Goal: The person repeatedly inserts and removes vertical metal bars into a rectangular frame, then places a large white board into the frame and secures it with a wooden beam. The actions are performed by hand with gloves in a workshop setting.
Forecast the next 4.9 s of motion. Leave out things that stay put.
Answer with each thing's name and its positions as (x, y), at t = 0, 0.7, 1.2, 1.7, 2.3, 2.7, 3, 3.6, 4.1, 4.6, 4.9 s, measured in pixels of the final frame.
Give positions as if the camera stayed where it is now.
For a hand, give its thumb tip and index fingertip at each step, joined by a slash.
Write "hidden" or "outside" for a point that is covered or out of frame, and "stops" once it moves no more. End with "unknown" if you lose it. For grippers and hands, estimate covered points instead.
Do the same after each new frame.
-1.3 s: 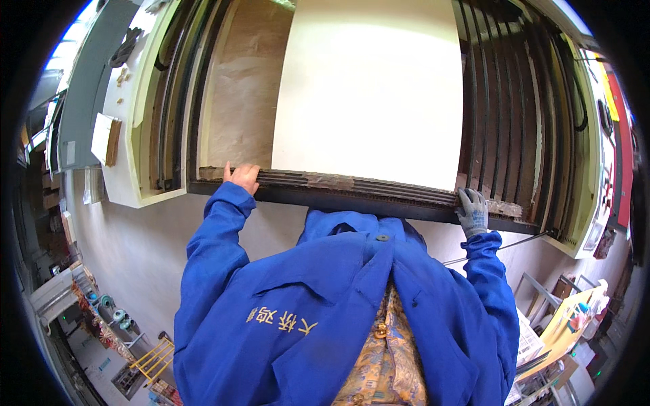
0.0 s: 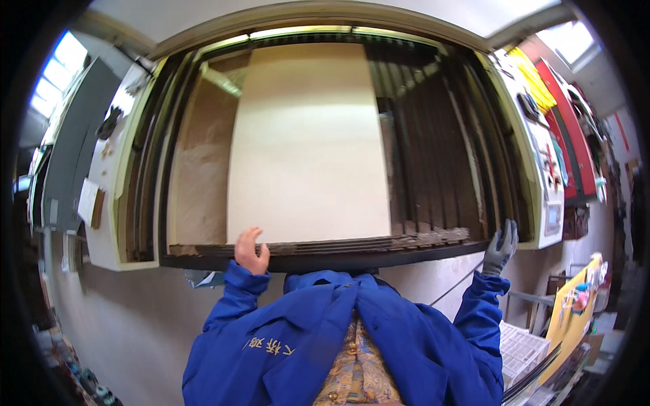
large white board: (308, 142) (308, 142) (308, 142) (308, 142) (301, 136) (300, 138) (295, 140) (294, 143) (292, 153) (292, 153) (294, 142)
left hand: (263, 246)/(261, 232) (372, 263)/(375, 257) (389, 263)/(390, 257) (264, 265)/(256, 246) (253, 260)/(253, 241) (251, 261)/(248, 231) (251, 262)/(234, 231) (248, 262)/(234, 235) (231, 269)/(229, 254) (235, 254)/(228, 242) (235, 251)/(233, 239)
right hand: (500, 231)/(509, 220) (549, 232)/(552, 224) (551, 234)/(555, 221) (433, 248)/(440, 229) (390, 254)/(389, 228) (391, 254)/(390, 227) (391, 255)/(391, 229) (394, 256)/(393, 229) (397, 263)/(395, 246) (398, 259)/(403, 241) (393, 244)/(397, 226)

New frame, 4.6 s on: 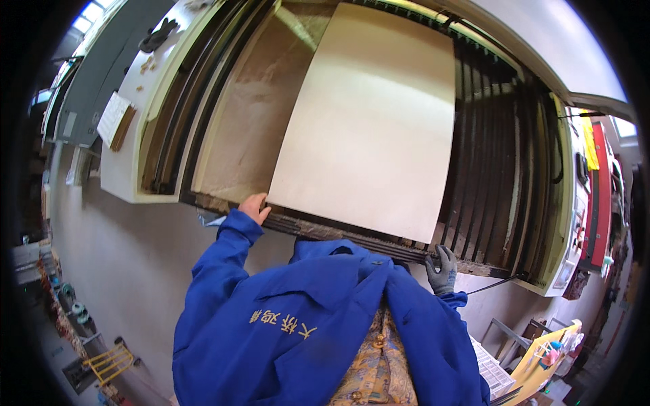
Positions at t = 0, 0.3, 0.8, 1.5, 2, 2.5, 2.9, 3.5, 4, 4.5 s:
left hand: (268, 207)/(264, 193) (268, 204)/(269, 191) (269, 203)/(271, 192) (270, 203)/(271, 193) (271, 203)/(272, 192) (273, 203)/(273, 195) (273, 203)/(273, 197) (271, 206)/(269, 195) (254, 224)/(257, 208) (250, 223)/(254, 207)
right hand: (428, 260)/(439, 245) (427, 243)/(436, 228) (425, 242)/(431, 231) unknown

